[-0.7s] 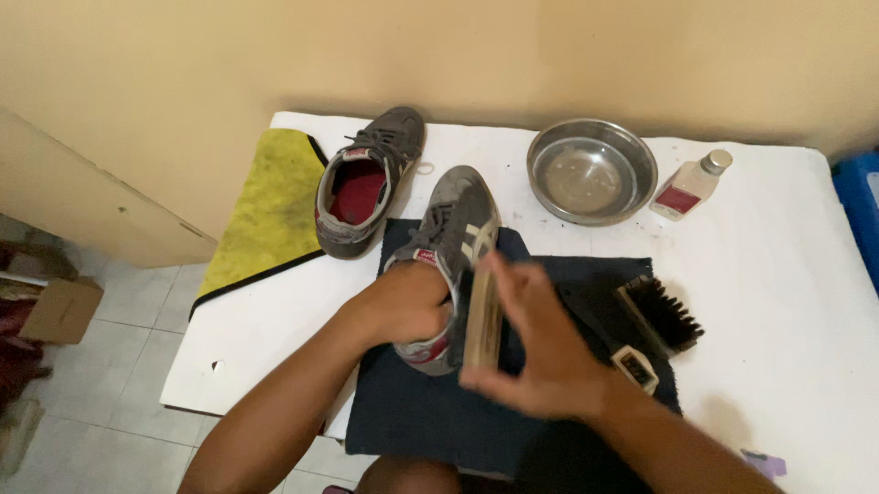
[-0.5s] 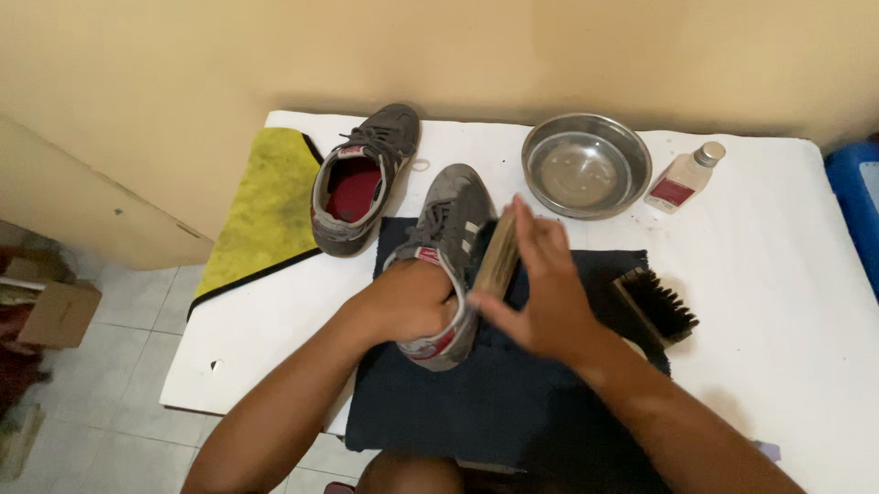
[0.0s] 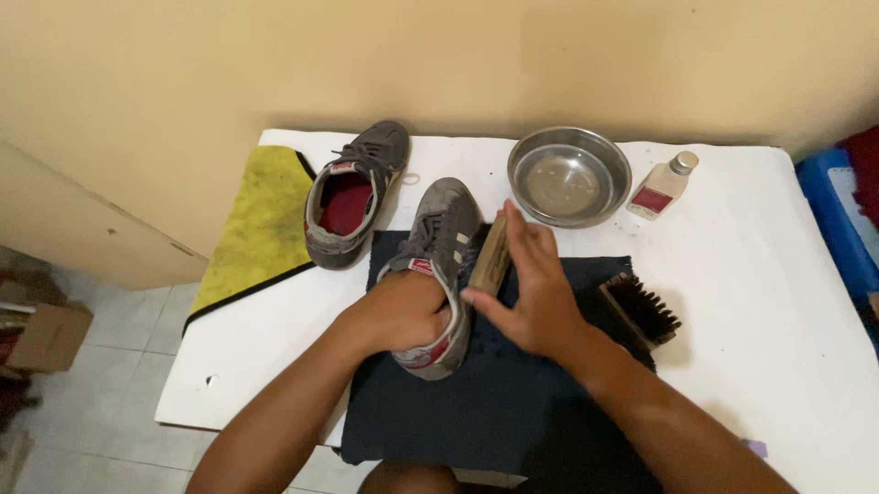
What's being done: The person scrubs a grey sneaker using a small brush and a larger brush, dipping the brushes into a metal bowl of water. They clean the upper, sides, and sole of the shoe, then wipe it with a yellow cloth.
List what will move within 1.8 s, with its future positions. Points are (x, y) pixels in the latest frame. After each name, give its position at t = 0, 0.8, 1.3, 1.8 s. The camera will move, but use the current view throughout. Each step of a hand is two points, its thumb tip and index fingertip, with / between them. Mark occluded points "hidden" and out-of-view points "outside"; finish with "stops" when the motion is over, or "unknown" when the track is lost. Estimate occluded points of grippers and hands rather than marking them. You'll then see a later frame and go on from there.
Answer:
grey sneaker with red insole: (434, 276) (442, 296) stops
large wooden brush with black bristles: (486, 258) (839, 263) (772, 310) (808, 332)
yellow cloth with black trim: (258, 232) (258, 232) (273, 203) (150, 239)
left hand: (447, 312)/(422, 317) (425, 341)/(405, 357) (238, 245)/(224, 257) (42, 168)/(59, 201)
right hand: (465, 293)/(511, 204) outside/(866, 255) (728, 337)/(802, 311) (563, 381)/(538, 342)

